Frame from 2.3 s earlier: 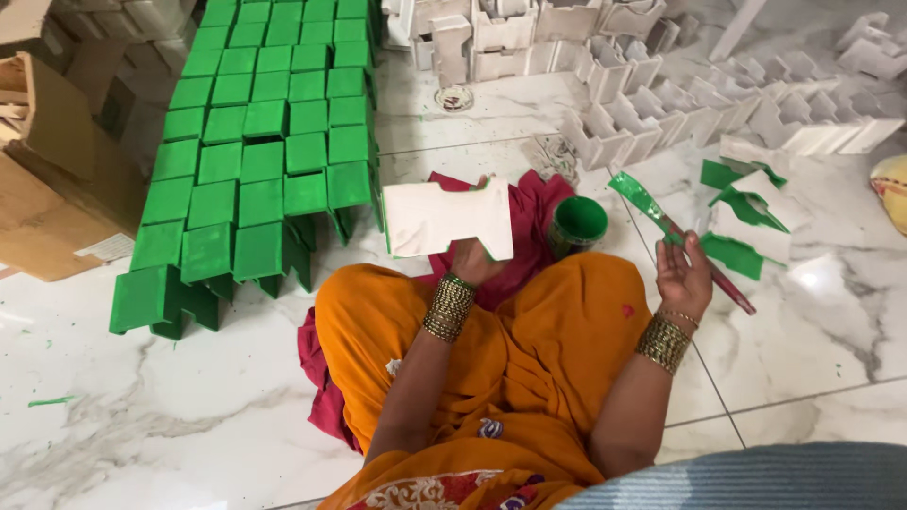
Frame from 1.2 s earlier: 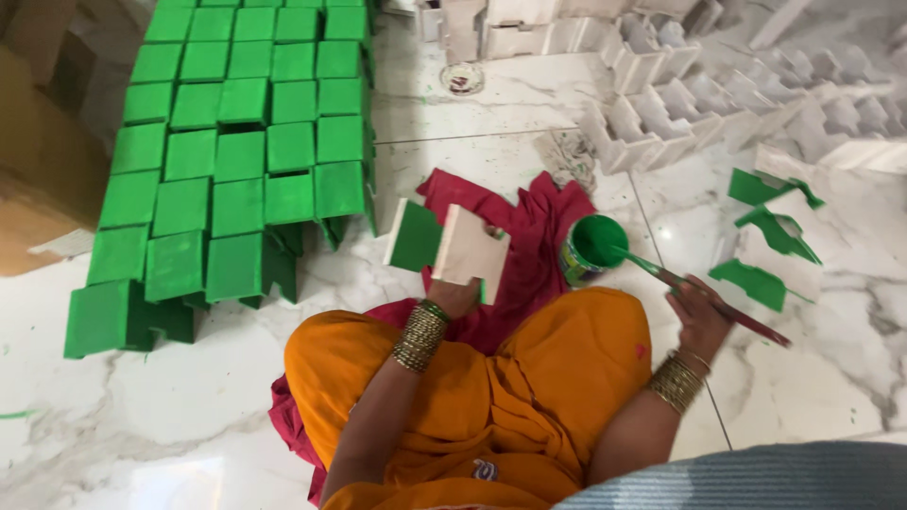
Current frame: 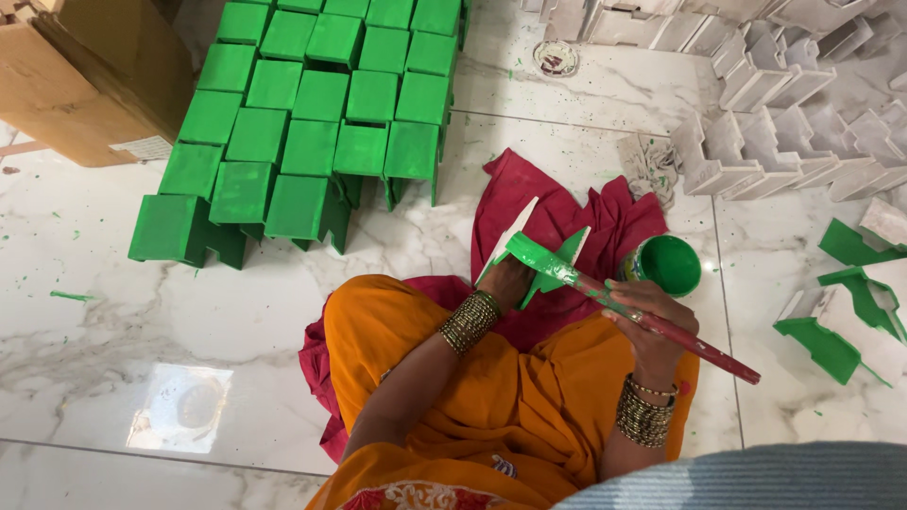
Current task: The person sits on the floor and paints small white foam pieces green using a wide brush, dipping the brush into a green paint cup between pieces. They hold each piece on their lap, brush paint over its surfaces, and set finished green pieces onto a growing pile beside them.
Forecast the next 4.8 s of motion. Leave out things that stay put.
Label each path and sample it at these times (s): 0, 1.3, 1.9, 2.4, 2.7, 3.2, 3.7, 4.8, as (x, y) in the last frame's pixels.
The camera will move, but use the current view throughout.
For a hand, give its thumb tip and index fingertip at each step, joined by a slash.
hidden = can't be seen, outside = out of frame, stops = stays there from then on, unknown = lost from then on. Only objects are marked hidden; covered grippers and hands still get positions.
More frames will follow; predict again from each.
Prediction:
white and green U-shaped foam piece: (539, 255) (537, 258) (539, 256) (516, 235) (515, 234) (514, 235) (519, 240) (522, 241)
red-handled paintbrush: (631, 309) (645, 295) (660, 289) (677, 304) (671, 312) (685, 323) (692, 316) (699, 309)
left hand: (530, 277)/(539, 253) (534, 280)/(549, 249) (533, 282)/(550, 251) (522, 260)/(532, 228) (517, 260)/(529, 227) (516, 259)/(526, 225) (520, 263)/(530, 229) (522, 264)/(533, 230)
right hand: (603, 313)/(621, 292) (613, 293)/(633, 274) (624, 284)/(644, 267) (643, 305)/(667, 285) (637, 314)/(658, 293) (641, 320)/(663, 300) (648, 315)/(672, 296) (660, 302)/(682, 284)

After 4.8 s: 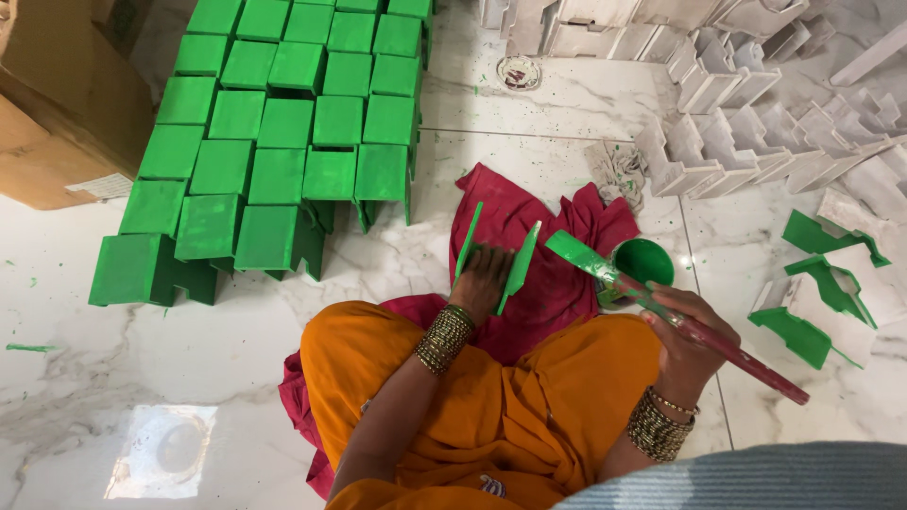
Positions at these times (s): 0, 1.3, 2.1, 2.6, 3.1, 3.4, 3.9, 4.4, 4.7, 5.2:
white and green U-shaped foam piece: (497, 258) (509, 269) (509, 277) (508, 278) (491, 260) (495, 265) (496, 265) (500, 274) (496, 270) (503, 277)
red-handled paintbrush: (676, 319) (688, 301) (699, 332) (712, 327) (645, 311) (594, 298) (609, 322) (595, 304) (626, 337) (626, 339)
left hand: (499, 281)/(508, 246) (502, 287)/(517, 254) (502, 289)/(516, 258) (503, 292)/(518, 260) (511, 325)/(510, 311) (507, 336)/(511, 317) (500, 340)/(501, 323) (496, 345)/(494, 332) stops
right hand: (637, 314)/(658, 295) (674, 284)/(677, 286) (663, 305)/(678, 308) (684, 298)/(695, 304) (626, 309)/(644, 290) (567, 296)/(585, 280) (577, 319)/(591, 299) (570, 306)/(580, 285) (603, 343)/(617, 321) (592, 333)/(602, 315)

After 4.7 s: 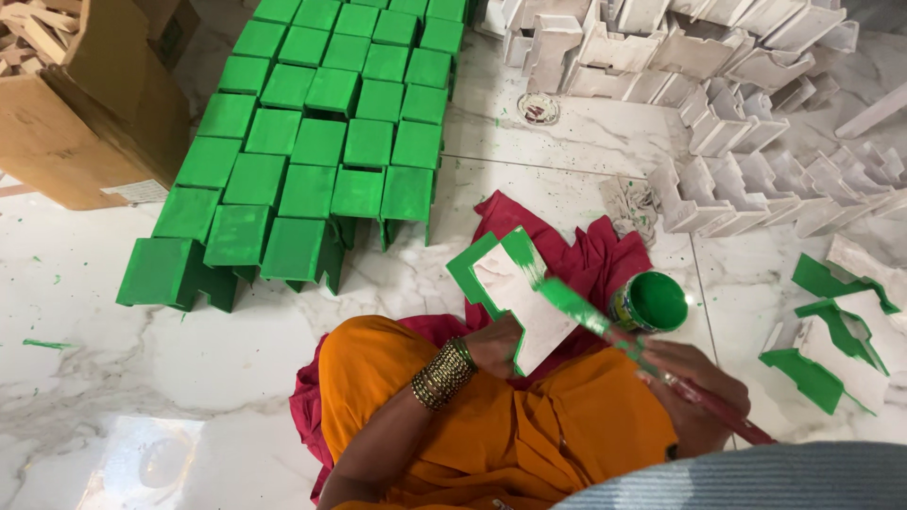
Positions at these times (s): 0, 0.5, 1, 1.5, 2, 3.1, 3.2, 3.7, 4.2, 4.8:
red-handled paintbrush: (656, 367) (656, 368) (664, 332) (673, 355) (655, 364) (651, 358) (680, 377) (637, 363) (637, 353) (659, 370)
left hand: (515, 366)/(517, 354) (515, 370)/(511, 357) (513, 368)/(508, 354) (514, 364)/(511, 352) (518, 368)/(518, 355) (517, 367)/(520, 353) (517, 367)/(520, 352) (515, 368)/(523, 352) (518, 370)/(523, 354) (535, 372)/(568, 326)
right hand: (633, 371)/(648, 350) (621, 361)/(633, 343) (653, 330)/(669, 312) (642, 334)/(663, 327) (626, 348)/(641, 337) (622, 342)/(636, 333) (636, 349)/(650, 342) (606, 348)/(618, 338) (608, 342)/(620, 331) (630, 371)/(646, 355)

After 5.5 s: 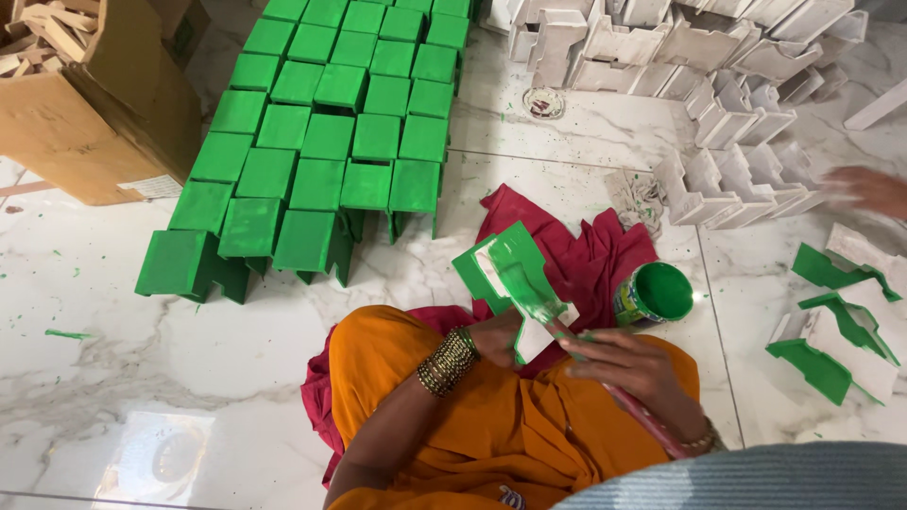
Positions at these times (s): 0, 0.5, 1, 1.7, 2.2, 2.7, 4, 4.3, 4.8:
red-handled paintbrush: (595, 364) (615, 336) (637, 382) (586, 355) (582, 344) (753, 316) (704, 293) (744, 324) (754, 317)
left hand: (527, 362)/(564, 325) (536, 368)/(575, 322) (529, 376)/(571, 332) (524, 366)/(564, 339) (525, 369)/(564, 341) (524, 344)/(540, 319) (524, 341)/(542, 324) (528, 339)/(550, 318) (530, 341)/(551, 315)
right hand: (594, 381)/(575, 368) (606, 340)/(587, 332) (634, 386)/(620, 383) (580, 360)/(566, 357) (574, 350)/(560, 346) (721, 322)/(743, 310) (687, 283)/(698, 285) (741, 312)/(748, 318) (748, 311)/(757, 311)

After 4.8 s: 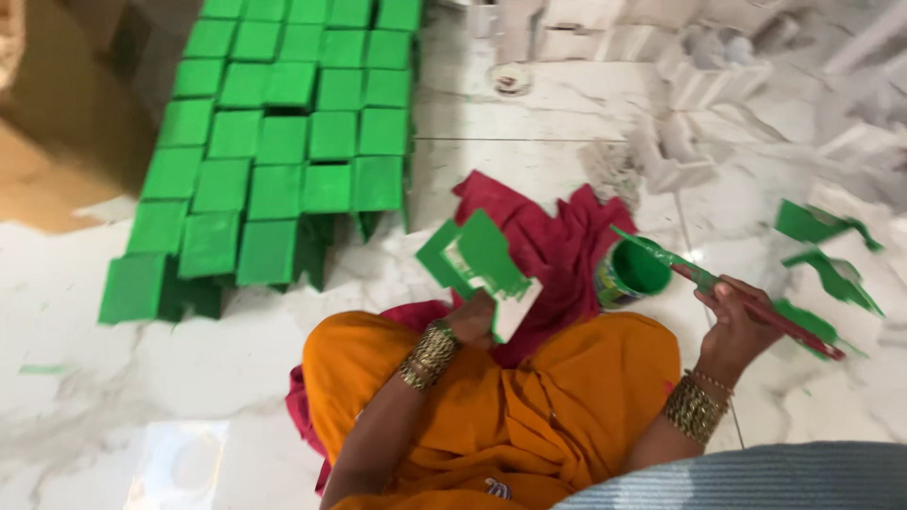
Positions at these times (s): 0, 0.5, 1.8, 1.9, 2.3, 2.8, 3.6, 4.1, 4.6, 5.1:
red-handled paintbrush: (726, 290) (583, 303) (579, 332) (584, 333) (585, 334) (583, 329) (561, 327) (572, 328) (563, 286) (633, 330)
left hand: (501, 334)/(521, 306) (499, 333)/(514, 303) (496, 332)/(503, 314) (500, 331)/(511, 307) (499, 333)/(510, 304) (491, 332)/(501, 314) (498, 330)/(512, 309) stops
right hand: (720, 286)/(729, 284) (565, 298)/(578, 286) (547, 319)/(558, 306) (551, 318)/(563, 305) (550, 319)/(559, 307) (554, 321)/(564, 308) (537, 324)/(544, 309) (547, 322)/(554, 309) (538, 284)/(549, 270) (590, 320)/(601, 305)

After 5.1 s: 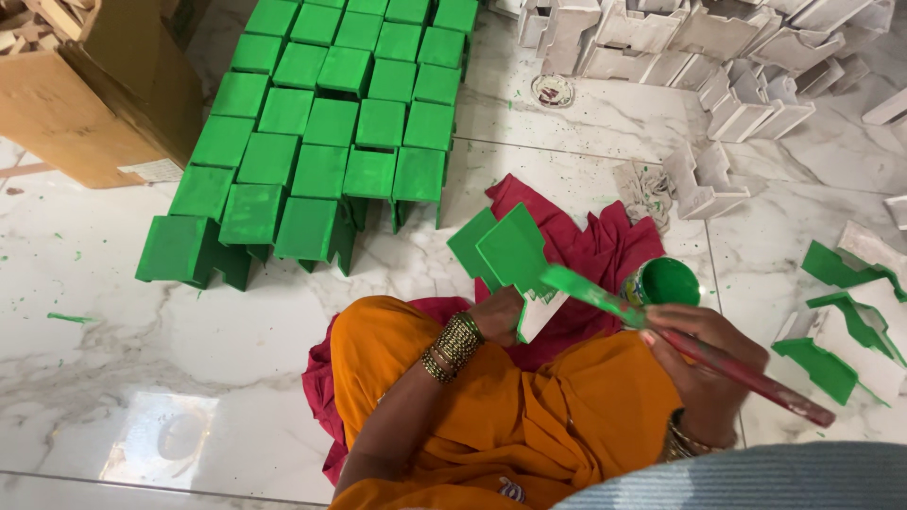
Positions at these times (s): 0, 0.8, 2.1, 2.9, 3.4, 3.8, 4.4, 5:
white and green U-shaped foam piece: (513, 266) (504, 259) (453, 243) (450, 244) (451, 245) (453, 246) (467, 244) (468, 247)
red-handled paintbrush: (686, 344) (629, 352) (619, 326) (637, 349) (651, 354) (652, 347) (609, 330) (560, 355)
left hand: (526, 333)/(538, 313) (521, 325)/(540, 299) (507, 292)/(507, 277) (508, 283)/(504, 271) (506, 286)/(505, 272) (509, 287)/(507, 273) (518, 294)/(517, 280) (517, 296)/(517, 279)
right hand: (640, 330)/(655, 316) (599, 347)/(608, 333) (607, 324)/(623, 311) (610, 338)/(627, 332) (615, 339)/(634, 334) (620, 332)/(637, 326) (582, 326)/(598, 317) (540, 344)/(558, 336)

